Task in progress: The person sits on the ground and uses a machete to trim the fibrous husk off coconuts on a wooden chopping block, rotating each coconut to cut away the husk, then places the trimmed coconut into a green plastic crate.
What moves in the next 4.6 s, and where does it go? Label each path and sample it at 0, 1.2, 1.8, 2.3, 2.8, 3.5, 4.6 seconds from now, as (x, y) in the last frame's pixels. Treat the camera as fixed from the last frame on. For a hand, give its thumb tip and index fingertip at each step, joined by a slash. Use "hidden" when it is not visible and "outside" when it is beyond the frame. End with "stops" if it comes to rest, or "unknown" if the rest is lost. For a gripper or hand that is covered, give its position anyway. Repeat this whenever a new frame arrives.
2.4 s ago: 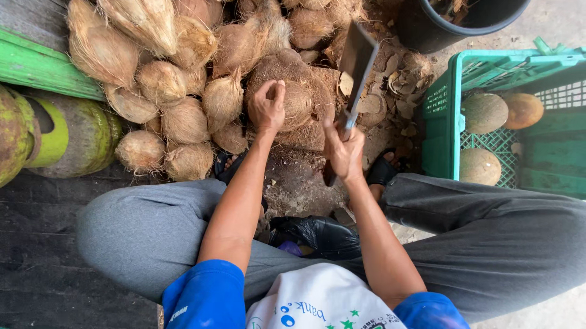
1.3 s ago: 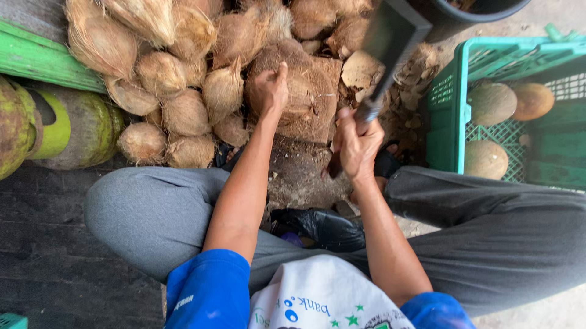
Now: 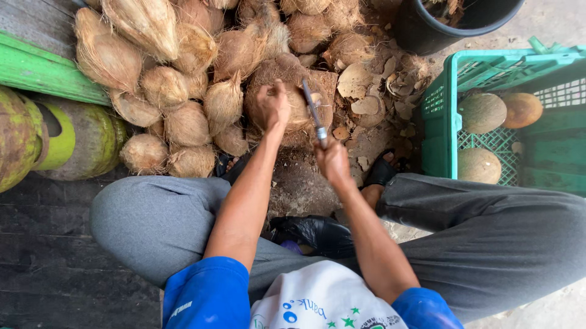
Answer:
machete with wooden handle: (319, 126) (338, 114) (328, 117) (318, 128) (313, 132) (315, 129) (322, 128)
left hand: (277, 79)/(277, 94) (269, 75)/(275, 87) (272, 79)/(276, 90) (275, 85)/(275, 87) (285, 85)/(271, 81) (273, 83)/(270, 84) (281, 84)/(273, 86)
right hand: (318, 144)/(314, 147) (318, 132)/(324, 144) (316, 126)/(316, 140) (308, 145)/(312, 157) (302, 142)/(313, 155) (304, 141)/(317, 155) (309, 138)/(316, 150)

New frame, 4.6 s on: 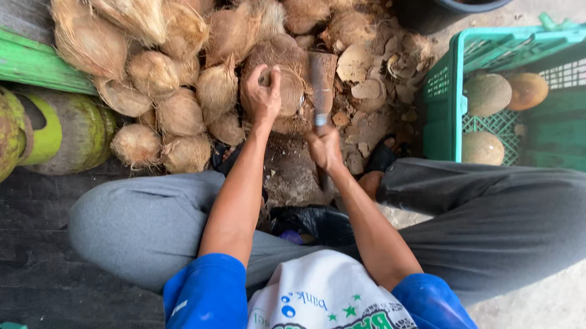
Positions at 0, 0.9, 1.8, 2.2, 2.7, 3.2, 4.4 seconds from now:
machete with wooden handle: (320, 113) (308, 118) (329, 105) (335, 103) (352, 91) (312, 117) (329, 113)
partly shelled brown coconut: (277, 92) (259, 99) (273, 91) (274, 92) (274, 91) (272, 93) (278, 93)
left hand: (276, 68)/(268, 70) (263, 80)/(240, 80) (264, 52)/(262, 64) (260, 60)/(269, 75) (265, 61)/(270, 75) (268, 65)/(270, 76) (272, 66)/(267, 74)
right hand: (307, 124)/(315, 137) (308, 134)/(314, 138) (315, 125)/(323, 140) (315, 124)/(324, 142) (321, 115)/(320, 131) (307, 134)/(308, 142) (319, 130)/(327, 143)

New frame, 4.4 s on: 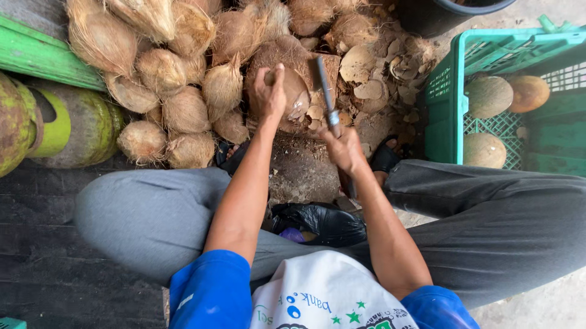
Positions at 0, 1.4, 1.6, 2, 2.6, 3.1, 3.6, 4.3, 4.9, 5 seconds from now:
machete with wooden handle: (332, 114) (321, 112) (322, 116) (317, 124) (350, 95) (340, 112) (320, 116) (323, 120) (330, 117) (322, 119)
left hand: (277, 68)/(272, 76) (278, 68)/(274, 81) (279, 68)/(275, 80) (260, 72)/(261, 84) (290, 75)/(273, 70) (278, 68)/(275, 72) (275, 71)/(274, 74) (282, 71)/(278, 76) (275, 70)/(270, 69) (263, 70)/(266, 70)
right hand: (321, 130)/(329, 143) (309, 126)/(318, 141) (313, 135)/(321, 145) (311, 142)/(314, 148) (333, 117)/(336, 117) (322, 124)/(319, 134) (306, 131)/(312, 143) (312, 130)/(312, 136) (317, 135)/(329, 144) (310, 134)/(324, 145)

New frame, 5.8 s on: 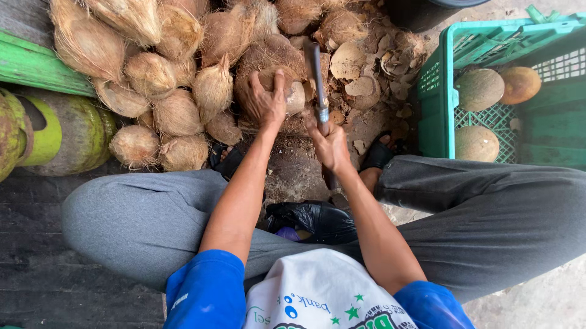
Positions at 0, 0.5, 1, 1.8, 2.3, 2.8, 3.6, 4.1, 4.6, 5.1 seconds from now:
machete with wooden handle: (322, 109) (340, 96) (315, 121) (311, 124) (350, 99) (332, 102) (322, 109) (327, 99) (316, 116) (316, 111)
left hand: (281, 69)/(257, 68) (274, 72)/(259, 78) (261, 71)/(256, 78) (253, 71)/(249, 81) (270, 63)/(260, 65) (282, 70)/(268, 73) (265, 69)/(268, 78) (266, 70)/(268, 82) (266, 71)/(269, 81) (267, 67)/(268, 76)
right hand: (310, 124)/(319, 140) (324, 113)/(333, 134) (313, 137)/(314, 145) (301, 141)/(305, 150) (337, 117)/(341, 122) (321, 123)/(326, 127) (311, 123)/(321, 136) (310, 121)/(317, 135) (308, 126)/(313, 137) (307, 125)/(312, 138)

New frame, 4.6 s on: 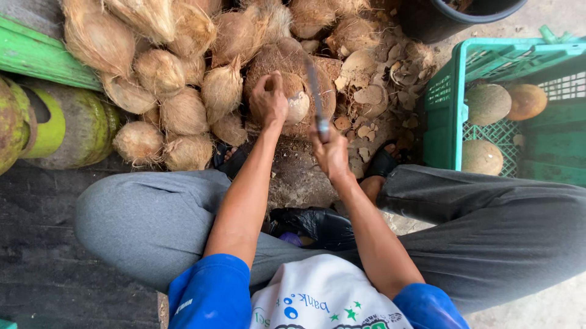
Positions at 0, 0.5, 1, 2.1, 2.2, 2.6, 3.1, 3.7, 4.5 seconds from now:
machete with wooden handle: (321, 121) (322, 116) (320, 112) (319, 121) (320, 120) (347, 97) (347, 103) (327, 114) (329, 106)
left hand: (274, 73)/(276, 83) (274, 69)/(274, 78) (271, 72)/(274, 84) (285, 77)/(272, 86) (286, 78)/(271, 85) (280, 70)/(278, 86) (275, 73)/(276, 87) stops
right hand: (313, 130)/(317, 141) (312, 130)/(317, 142) (307, 130)/(313, 141) (308, 134)/(317, 146) (310, 135)/(318, 143) (326, 118)/(331, 123) (319, 119)/(320, 134) (310, 126)/(320, 141) (313, 125)/(316, 136)

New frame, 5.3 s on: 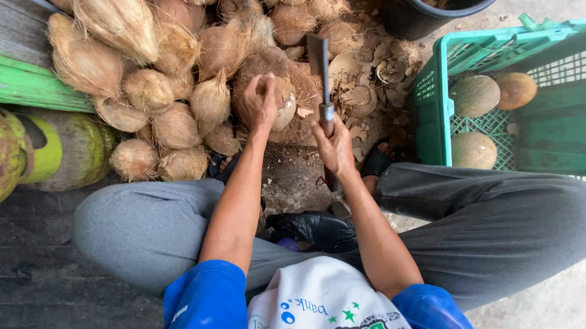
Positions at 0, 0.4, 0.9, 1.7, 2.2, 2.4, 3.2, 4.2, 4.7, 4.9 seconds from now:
machete with wooden handle: (326, 105) (350, 94) (327, 109) (307, 125) (318, 121) (323, 119) (323, 108) (322, 114) (310, 122) (313, 128)
left hand: (271, 78)/(267, 83) (270, 75)/(271, 86) (268, 77)/(271, 92) (270, 75)/(272, 91) (269, 76)/(269, 88) (269, 78)/(270, 91) (272, 84)/(257, 79) (260, 86)/(252, 85) (260, 87)/(251, 85) (259, 89)/(249, 90)
right hand: (311, 122)/(318, 133) (323, 117)/(326, 138) (308, 129)/(308, 136) (303, 135)/(310, 148) (301, 130)/(308, 145) (298, 133)/(303, 144) (308, 125)/(317, 140) (310, 135)/(310, 142) (303, 142)/(305, 149) (299, 147)/(303, 154)

